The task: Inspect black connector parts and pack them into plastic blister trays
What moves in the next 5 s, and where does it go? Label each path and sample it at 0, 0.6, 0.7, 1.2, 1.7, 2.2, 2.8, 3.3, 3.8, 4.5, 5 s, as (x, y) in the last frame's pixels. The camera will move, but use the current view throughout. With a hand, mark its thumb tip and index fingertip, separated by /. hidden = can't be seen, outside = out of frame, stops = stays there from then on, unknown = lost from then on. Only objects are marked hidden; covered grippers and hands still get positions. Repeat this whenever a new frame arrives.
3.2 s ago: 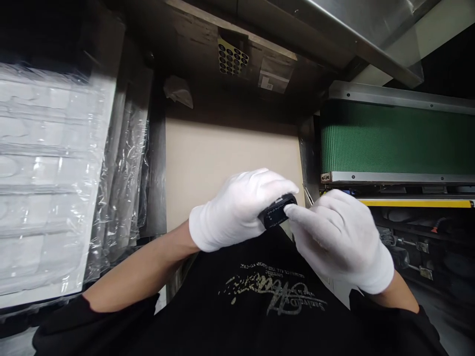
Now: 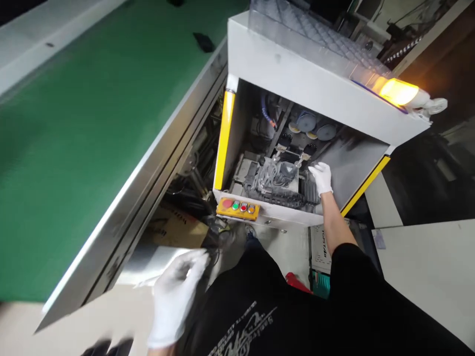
black connector part: hidden (289, 135) (289, 134) (290, 133) (261, 146) outside outside outside stops
black connector part: hidden (311, 147) (312, 146) (311, 146) (289, 161) (173, 308) outside stops
black connector part: hidden hidden hidden hidden outside outside outside outside (219, 229) (285, 135) (285, 137)
black connector part: hidden hidden hidden hidden (114, 344) (114, 344) (114, 344) (131, 340) (234, 230) (313, 145) (311, 146)
left hand: (206, 254)/(202, 255) (297, 147)/(291, 145) (296, 147)/(291, 145) (296, 145)/(292, 143) (273, 146)/(266, 152) outside outside outside (221, 211)/(218, 211) (298, 135)/(291, 138) (298, 137)/(292, 141)

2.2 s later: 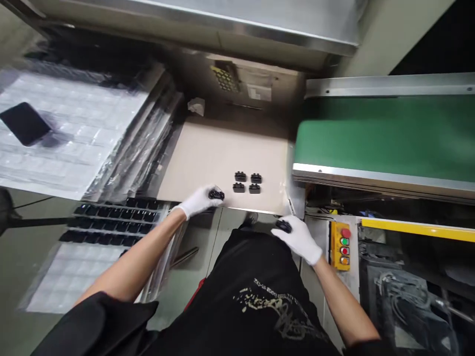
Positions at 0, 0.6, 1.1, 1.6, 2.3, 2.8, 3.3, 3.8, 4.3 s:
black connector part: (216, 195) (186, 178) stops
black connector part: (283, 225) (206, 182) stops
black connector part: (239, 187) (236, 189) (234, 191) (341, 250) outside outside hidden hidden hidden
black connector part: (255, 188) (255, 188) (259, 199) (334, 259) outside outside hidden hidden hidden
left hand: (226, 202)/(222, 196) (196, 185)/(197, 174) (240, 193)/(239, 189) (366, 254)/(365, 251) outside outside unknown
right hand: (272, 229)/(277, 226) (225, 184)/(223, 179) (253, 202)/(257, 196) unknown

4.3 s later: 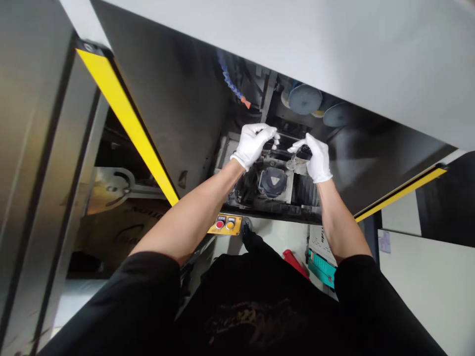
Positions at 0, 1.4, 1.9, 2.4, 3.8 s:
air blow gun: hidden hidden hidden (172, 304) outside
left hand: (278, 126)/(277, 138) outside unknown

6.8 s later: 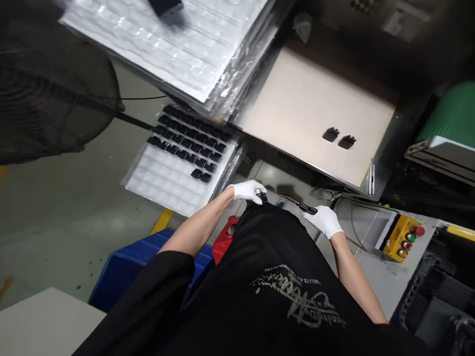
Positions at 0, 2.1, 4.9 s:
right hand: (300, 213)/(306, 217) (339, 206)/(340, 201) outside

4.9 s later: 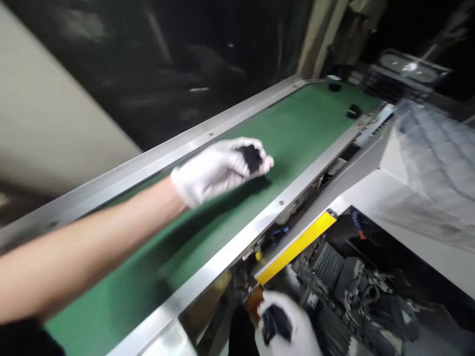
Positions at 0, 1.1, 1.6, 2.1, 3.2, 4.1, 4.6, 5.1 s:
black connector part: (276, 323) hidden hidden hidden hidden outside outside outside

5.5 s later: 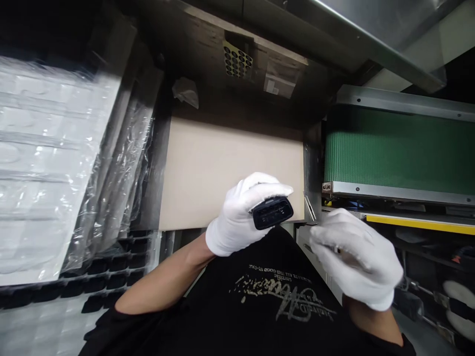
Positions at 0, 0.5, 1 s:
black connector part: (272, 213) (279, 219) (280, 218)
left hand: (286, 207)/(293, 195) (288, 213)/(292, 209) (285, 209)/(292, 206)
right hand: (315, 242)/(311, 239) (287, 231)/(274, 240) (284, 227)/(279, 241)

